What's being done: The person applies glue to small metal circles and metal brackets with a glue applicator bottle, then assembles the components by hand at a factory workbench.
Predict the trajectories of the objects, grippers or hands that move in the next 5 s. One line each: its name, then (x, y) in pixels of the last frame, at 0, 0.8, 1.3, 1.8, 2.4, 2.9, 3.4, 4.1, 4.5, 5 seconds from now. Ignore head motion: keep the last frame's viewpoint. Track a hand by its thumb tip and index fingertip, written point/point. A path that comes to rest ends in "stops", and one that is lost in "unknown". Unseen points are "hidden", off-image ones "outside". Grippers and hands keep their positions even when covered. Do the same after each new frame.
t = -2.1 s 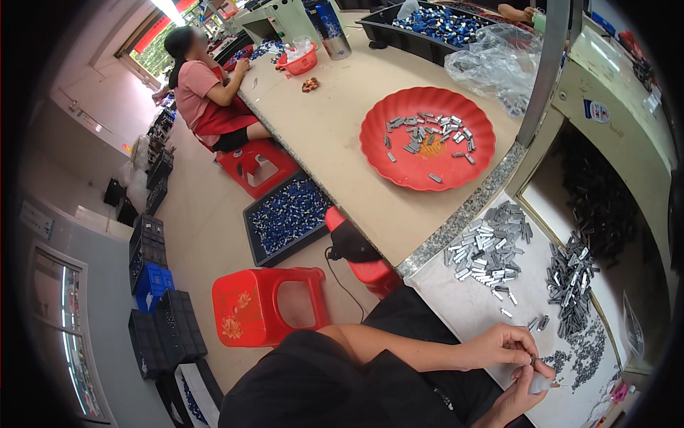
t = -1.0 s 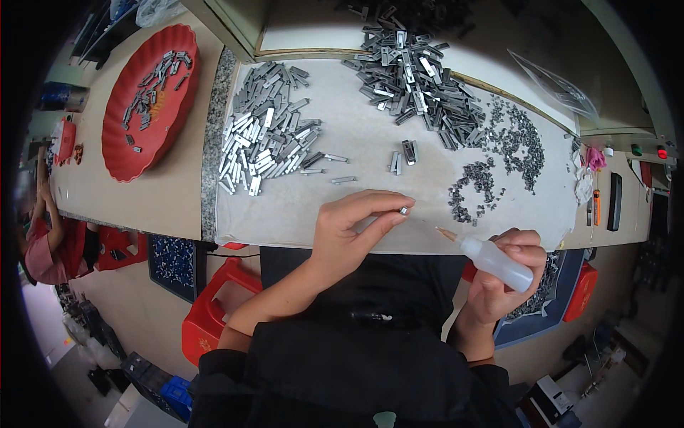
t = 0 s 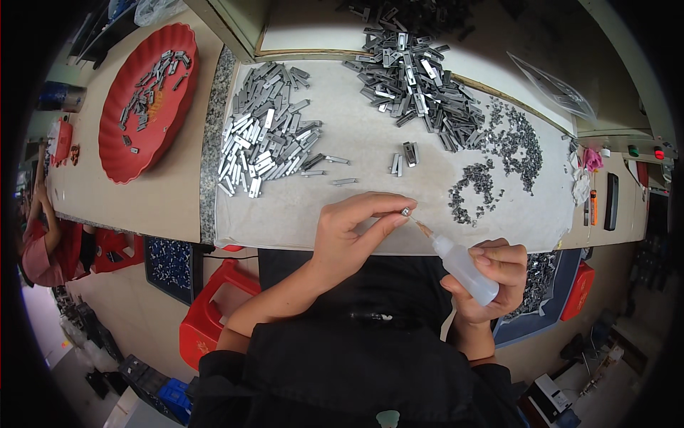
translucent glue bottle with needle tip: (503, 256) (541, 235) (519, 188) (509, 186) (497, 174) (493, 169) (494, 169) (486, 215) (458, 226) (454, 227)
small rectangular metal bracket: (406, 212) (390, 211) (397, 215) (398, 215) (398, 217) (399, 217) (401, 218) (409, 217) (414, 219) (414, 219)
tiny metal insert: hidden hidden hidden hidden hidden hidden hidden (450, 207) (418, 218) (417, 219)
left hand: (394, 218)/(405, 204) (385, 219)/(392, 204) (390, 221)/(398, 206) (389, 221)/(399, 207) (391, 224)/(400, 208) (390, 224)/(400, 209) (391, 223)/(402, 209) (401, 224)/(408, 211) (406, 225)/(412, 208) (401, 224)/(411, 210)

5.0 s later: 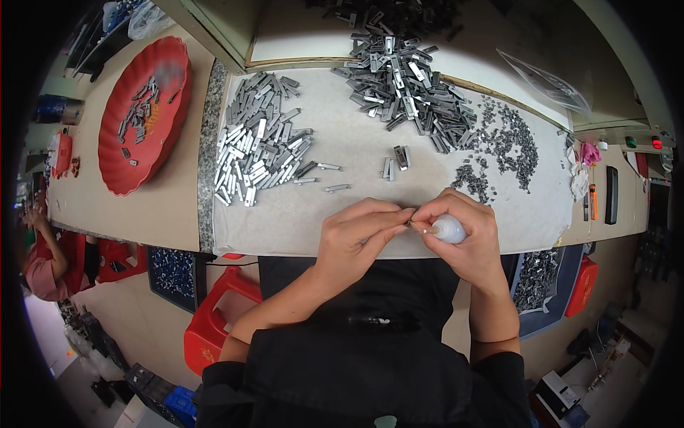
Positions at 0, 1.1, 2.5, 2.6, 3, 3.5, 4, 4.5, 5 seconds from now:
translucent glue bottle with needle tip: (448, 229) (446, 218) (448, 220) (453, 224) (445, 229) (440, 227) (426, 230) (524, 211) (500, 203)
small rectangular metal bracket: (408, 223) (405, 220) (399, 211) (397, 214) (395, 213) (396, 222) (380, 224) (319, 201) (313, 203)
tiny metal insert: (410, 223) (406, 220) (402, 211) (397, 214) (396, 212) (398, 222) (385, 224) hidden hidden
left hand: (395, 228)/(405, 213) (391, 222)/(399, 212) (390, 218)/(395, 206) (389, 222)/(397, 210) (386, 222)/(395, 210) (388, 226)/(393, 215) (373, 231)/(375, 217) (313, 235)/(313, 227) outside
right hand: (423, 231)/(424, 217) (412, 218)/(412, 217) (412, 215)/(417, 209) (416, 218)/(420, 212) (409, 224)/(411, 217) (404, 224)/(406, 219) (394, 230)/(399, 224) (502, 198)/(503, 198) (486, 194)/(488, 188)

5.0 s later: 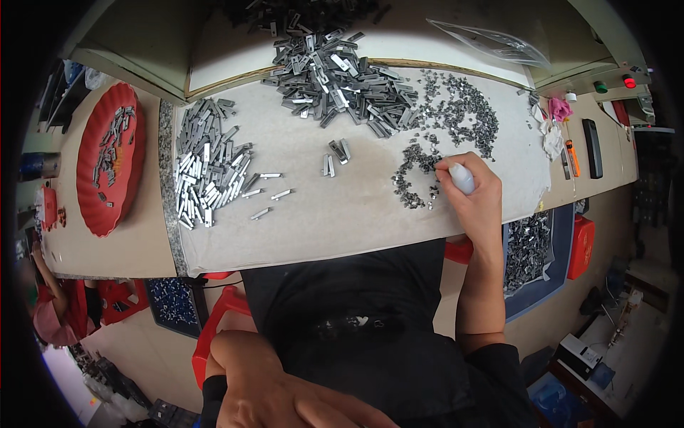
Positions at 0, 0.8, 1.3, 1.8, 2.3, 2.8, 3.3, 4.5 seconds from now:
translucent glue bottle with needle tip: (462, 178) (472, 163) (488, 164) (441, 146) (439, 150) (437, 151) (440, 148) (436, 205)
right hand: (445, 171)/(446, 165) (449, 156)/(450, 152) (463, 154)/(464, 151) (427, 150)/(433, 139) (427, 154)/(429, 141) (429, 157)/(430, 142) (431, 155)/(433, 141) (400, 213)/(400, 193)

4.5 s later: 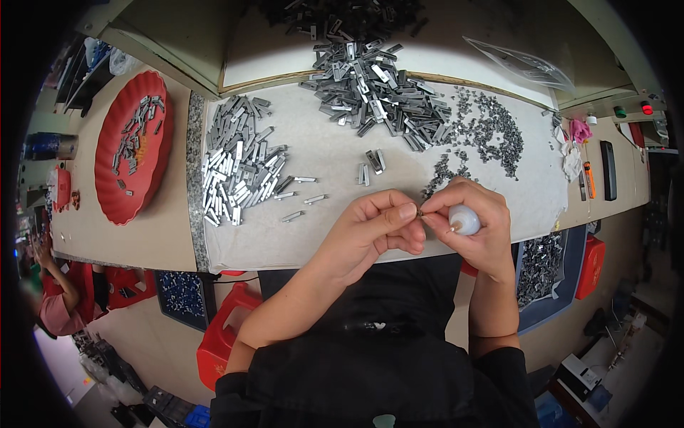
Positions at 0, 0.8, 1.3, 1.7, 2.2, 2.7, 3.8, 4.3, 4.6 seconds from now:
translucent glue bottle with needle tip: (464, 220) (461, 218) (456, 218) (435, 220) (524, 190) (560, 169) (491, 211) (459, 225) (437, 242)
small rectangular metal bracket: (361, 173) (361, 173) (361, 173) (361, 173) (361, 173) (361, 173) (363, 172) (385, 224) (398, 257)
left hand: (405, 204)/(416, 215) (406, 204)/(413, 215) (404, 199)/(413, 205) (401, 192)/(410, 202) (408, 186)/(423, 196) (415, 205)/(421, 211) (351, 177)/(350, 168) (370, 212)/(376, 202) (389, 263)/(395, 250)
right hand: (429, 225)/(431, 207) (430, 221)/(433, 202) (427, 219)/(434, 206) (417, 220)/(431, 198) (503, 180)/(508, 171) (551, 163)/(556, 161) (478, 215)/(487, 195) (438, 228)/(447, 202) (405, 250)/(415, 228)

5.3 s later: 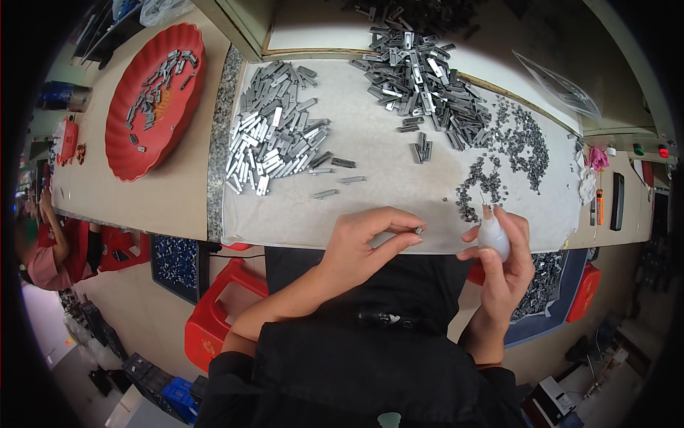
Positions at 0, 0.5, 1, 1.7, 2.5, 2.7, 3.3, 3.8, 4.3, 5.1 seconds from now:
translucent glue bottle with needle tip: (493, 236) (487, 235) (459, 227) (446, 231) (440, 229) (438, 223) (434, 216) (432, 215) (439, 237) (430, 262)
small rectangular metal bracket: (419, 230) (416, 209) (411, 215) hidden hidden hidden hidden hidden hidden (415, 211)
small rectangular metal bracket: (353, 180) (356, 177) (397, 219) (400, 225) (394, 222) (394, 213) (391, 216) (391, 214) (396, 232) (388, 263)
left hand: (411, 238)/(417, 226) (355, 195)/(354, 175) (385, 218)/(383, 208) (384, 226)/(388, 217) (385, 227)/(388, 216) (379, 218)/(387, 208) (377, 216)/(378, 214) (377, 215)/(377, 213) (384, 233)/(385, 226) (377, 263)/(383, 256)
right hand: (481, 247)/(491, 212) (475, 242)/(488, 213) (424, 224)/(430, 210) (406, 227)/(409, 219) (401, 230)/(406, 222) (400, 224)/(403, 215) (405, 215)/(398, 219) (403, 213)/(396, 218) (400, 234)/(402, 234) (394, 262)/(394, 261)

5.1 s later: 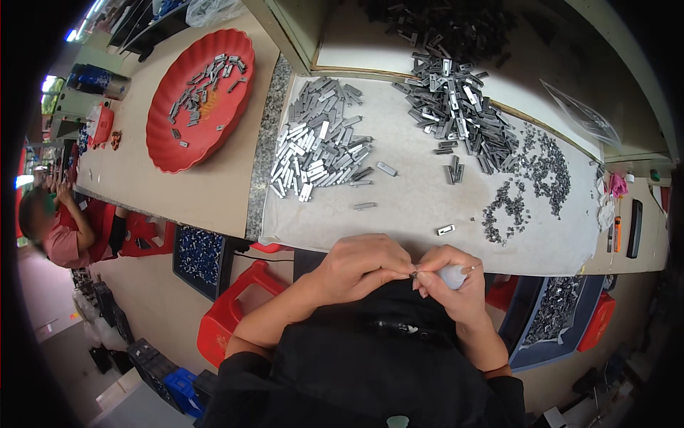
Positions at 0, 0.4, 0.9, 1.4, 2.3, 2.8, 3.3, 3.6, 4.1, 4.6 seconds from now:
translucent glue bottle with needle tip: (452, 276) (520, 260) (531, 269) (512, 264) (504, 292) (494, 289) (492, 289) (523, 285) (513, 252) (498, 240)
small rectangular metal bracket: (445, 229) (445, 229) (445, 229) (441, 227) (437, 232) (439, 233) (439, 233) (437, 233) (431, 232) (432, 249)
left hand: (403, 274)/(409, 268) (385, 214)/(391, 201) (368, 148)/(376, 127) (436, 238)/(436, 228) (428, 239)/(438, 229) (433, 239)/(442, 227) (429, 240)/(440, 229) (429, 239)/(439, 227) (423, 239)/(430, 226) (425, 255)/(432, 242)
right hand: (419, 274)/(419, 273) (490, 251)/(491, 245) (511, 256)/(516, 239) (508, 272)/(516, 242) (469, 304)/(517, 284) (460, 300)/(505, 281) (460, 299)/(503, 280) (494, 299)/(538, 278) (493, 242)/(506, 230) (485, 232)/(493, 223)

